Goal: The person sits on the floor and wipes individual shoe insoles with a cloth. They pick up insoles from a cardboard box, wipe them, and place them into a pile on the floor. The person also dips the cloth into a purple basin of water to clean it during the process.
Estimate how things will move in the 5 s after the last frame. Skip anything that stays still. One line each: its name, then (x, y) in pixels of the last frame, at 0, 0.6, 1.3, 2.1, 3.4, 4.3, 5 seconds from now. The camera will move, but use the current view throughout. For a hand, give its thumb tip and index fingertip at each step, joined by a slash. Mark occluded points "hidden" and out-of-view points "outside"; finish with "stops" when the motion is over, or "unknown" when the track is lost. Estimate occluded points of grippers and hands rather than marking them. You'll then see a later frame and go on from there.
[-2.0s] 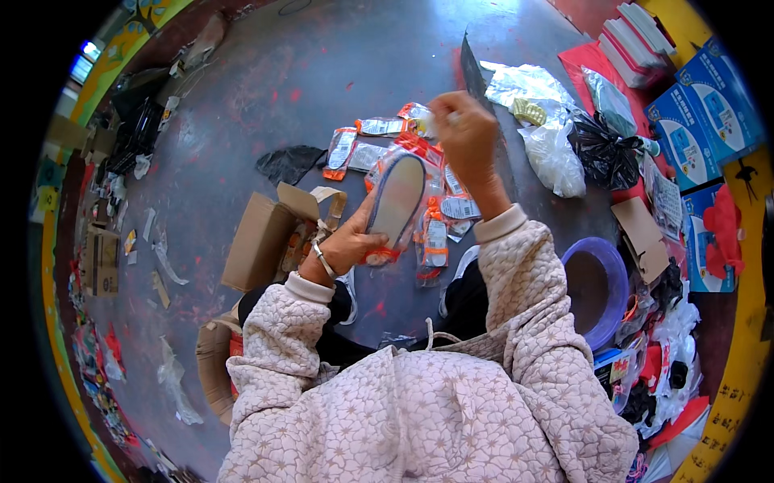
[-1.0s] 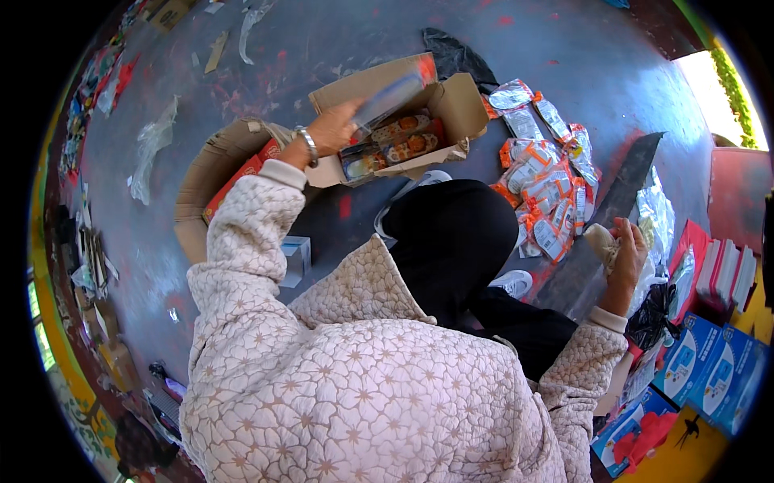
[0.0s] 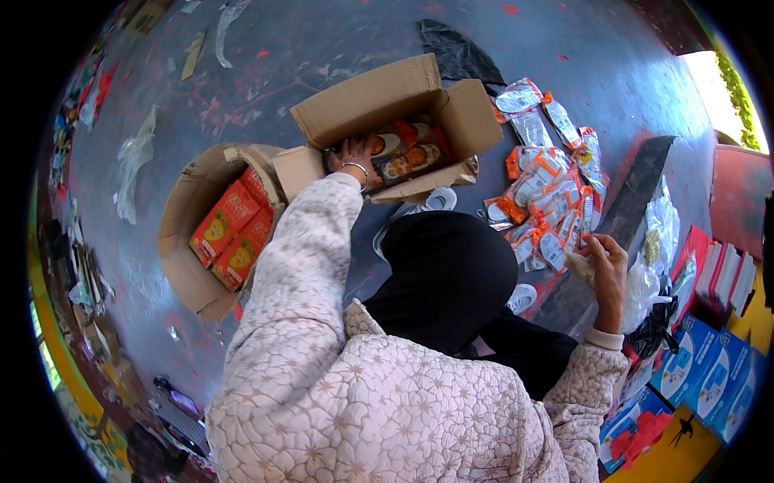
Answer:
white insole pack with orange trim: (553, 251) (553, 251) (553, 251) (548, 246) (603, 226) (599, 265) (579, 269)
off-white wiping cloth: (580, 267) (574, 262) (646, 287) hidden (621, 258) (633, 299) (642, 282)
left hand: (365, 173)/(371, 140) (362, 183)/(362, 176) (621, 268)/(640, 231) (500, 303)/(513, 292) (580, 254)/(613, 224) (626, 293)/(616, 278) (605, 293)/(614, 262)
right hand: (591, 239)/(585, 240) (594, 246)/(588, 249) (676, 275)/(663, 276) (566, 258)/(565, 257) (633, 244)/(631, 234) (654, 262)/(646, 256) (659, 245)/(661, 245)

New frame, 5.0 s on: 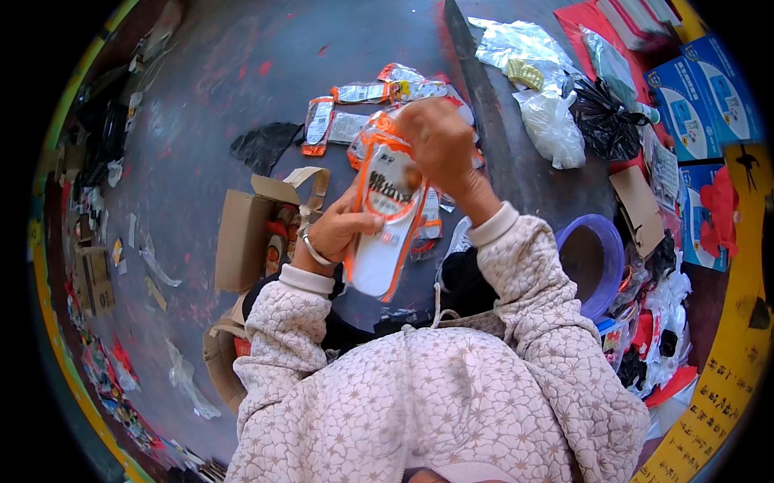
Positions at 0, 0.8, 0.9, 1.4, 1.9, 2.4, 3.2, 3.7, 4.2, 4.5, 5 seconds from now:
white insole pack with orange trim: (386, 211) (376, 197) (374, 192) (384, 189) (378, 212) (375, 206) (314, 158) (330, 116) (340, 110) (333, 123) (328, 133)
off-white wiping cloth: (445, 152) (451, 125) (428, 147) (435, 166) (417, 170) (423, 128) (419, 184) (392, 184) (397, 179) (395, 187) (425, 161)
left hand: (380, 221)/(391, 181) (368, 208)/(370, 159) (368, 205)/(372, 163) (367, 197)/(383, 166) (367, 182)/(377, 171) (358, 176)/(377, 165) (250, 152)/(278, 130) (327, 144)/(364, 151) (319, 156)/(340, 146) (364, 178)/(364, 159) (361, 176)/(355, 161)
right hand: (407, 119)/(408, 117) (443, 92)/(446, 103) (414, 120)/(427, 120) (411, 125)/(409, 139) (407, 131)/(412, 140) (426, 102)/(429, 103) (410, 147)/(407, 159) (387, 146)/(382, 151) (395, 138)/(385, 143) (391, 139)/(382, 146) (423, 116)/(424, 124)

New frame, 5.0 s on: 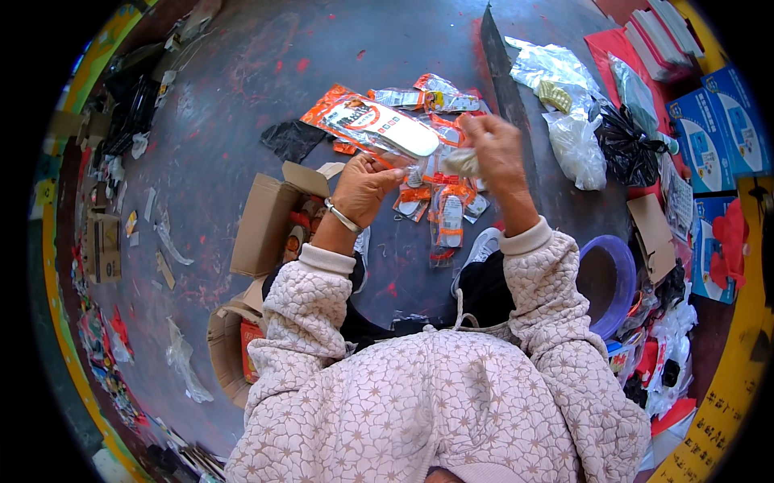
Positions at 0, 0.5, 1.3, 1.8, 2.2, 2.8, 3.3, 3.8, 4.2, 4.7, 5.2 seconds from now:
white insole pack with orange trim: (371, 126) (360, 119) (378, 125) (445, 199) (416, 148) (424, 173) (411, 178) (421, 183) (426, 198) (410, 191) (397, 180)
off-white wiping cloth: (462, 163) (454, 174) (441, 194) (469, 162) (486, 142) (457, 148) (419, 156) (512, 113) (470, 120) (420, 160) (388, 156)
left hand: (400, 169)/(395, 155) (380, 160)/(378, 145) (377, 141)/(381, 127) (439, 204)/(445, 184) (407, 171)/(410, 149) (411, 153)/(429, 137) (378, 149)/(418, 147) (393, 164)/(438, 164) (412, 212)/(435, 166) (390, 160)/(427, 159) (376, 155)/(407, 150)
right hand: (464, 120)/(464, 128) (453, 143)/(455, 141) (440, 149)/(437, 154) (441, 112)/(436, 104) (493, 106)/(486, 111) (413, 145)/(426, 147) (414, 155)/(408, 135) (512, 94)/(511, 91) (479, 116)/(477, 109) (434, 142)/(432, 133) (402, 171)/(393, 152)

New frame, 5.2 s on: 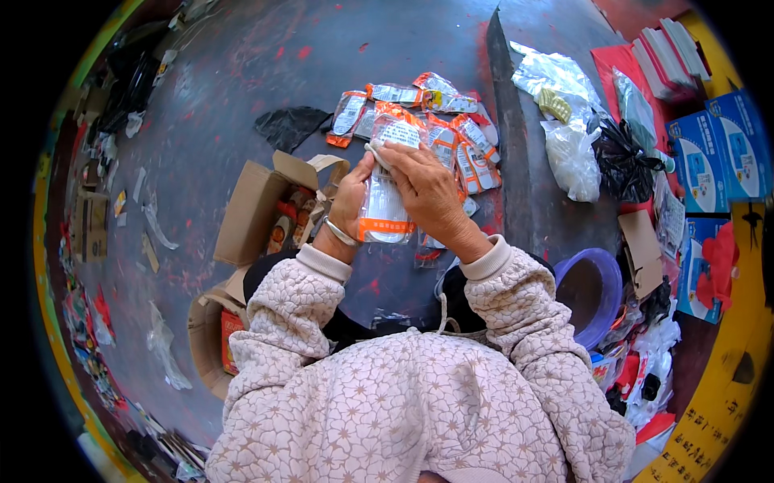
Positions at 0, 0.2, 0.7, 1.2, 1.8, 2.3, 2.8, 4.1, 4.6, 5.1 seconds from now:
white insole pack with orange trim: (387, 179) (385, 176) (356, 153) (390, 144) (214, 223) (298, 233) (304, 233) hidden hidden hidden
off-white wiping cloth: (380, 153) (372, 165) (409, 166) (438, 210) (458, 180) (435, 189) (425, 191) (484, 140) (577, 235) (622, 319)
left hand: (367, 151)/(399, 149) (360, 153)/(395, 150) (333, 133)/(378, 122) (377, 137)/(378, 112) (219, 230)/(207, 200) (298, 257)/(286, 228) (296, 273)/(300, 253) (292, 185)/(295, 150) (532, 225)/(542, 212) (617, 299)/(614, 292)
right hand: (394, 169)/(385, 150) (388, 185)/(374, 168) (429, 176)/(419, 166) (432, 166)/(424, 160) (458, 163)/(446, 157) (433, 171)/(426, 168) (421, 173)/(416, 171) (501, 119)/(482, 110) (583, 226)/(592, 215) (636, 334)/(641, 330)

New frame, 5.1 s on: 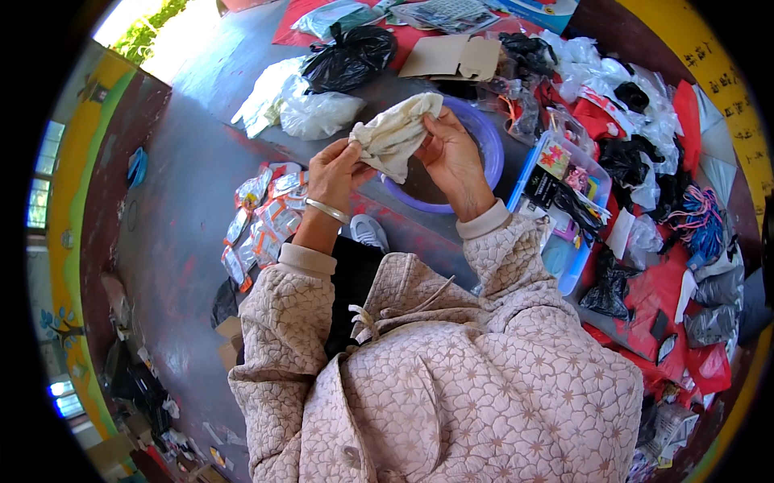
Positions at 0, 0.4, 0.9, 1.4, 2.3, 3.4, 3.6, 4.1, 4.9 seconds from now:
off-white wiping cloth: (394, 135) (448, 149) (444, 176) (436, 168) (421, 151) (434, 148) (417, 160) (429, 154) (449, 143)
left hand: (355, 143)/(364, 139) (410, 153)/(416, 147) (407, 162)/(404, 154) (431, 181)/(426, 162) (419, 144)/(436, 144) (438, 139)/(457, 136) (405, 130)/(432, 140) (421, 142)/(435, 149) (423, 127)/(424, 159)
right hand: (427, 115)/(427, 107) (469, 125)/(476, 120) (468, 172)/(467, 160) (446, 145)/(445, 148) (435, 132)/(433, 137) (433, 143)/(441, 128) (410, 163)/(420, 140) (428, 157)/(431, 143) (474, 122)/(469, 127)

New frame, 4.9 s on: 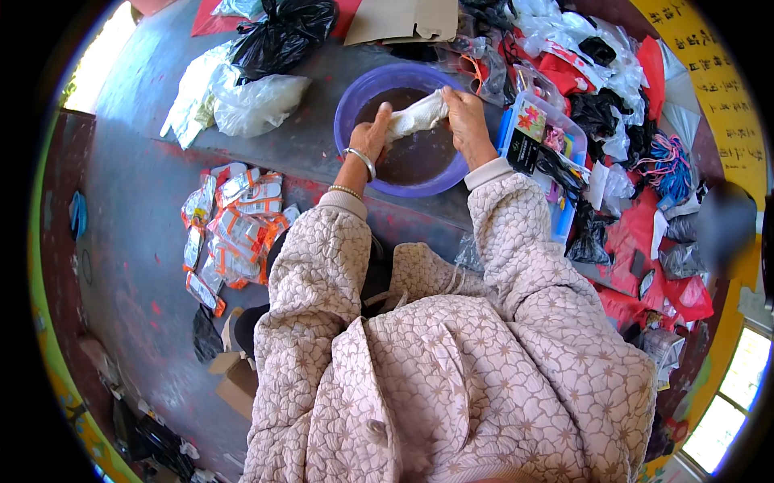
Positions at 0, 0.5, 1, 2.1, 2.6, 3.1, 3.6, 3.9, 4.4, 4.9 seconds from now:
off-white wiping cloth: (417, 116) (407, 151) (425, 125) (401, 134) (396, 122) (404, 127) (412, 132) (408, 125) (403, 114) (422, 105)
left hand: (386, 103)/(389, 138) (385, 148)/(380, 128) (392, 126)/(398, 121) (390, 114)/(409, 110) (394, 118)/(416, 114) (400, 110)/(423, 105) (406, 112)/(417, 119) (404, 112)/(418, 113) (372, 101)/(405, 106) (337, 96)/(420, 104)
right hand: (443, 90)/(437, 95) (426, 153)/(426, 145) (446, 99)/(442, 102) (404, 112)/(398, 111) (398, 107)/(399, 95) (394, 111)/(403, 83) (416, 106)/(399, 113) (405, 108)/(397, 109) (413, 120)/(412, 107) (429, 95)/(426, 91)

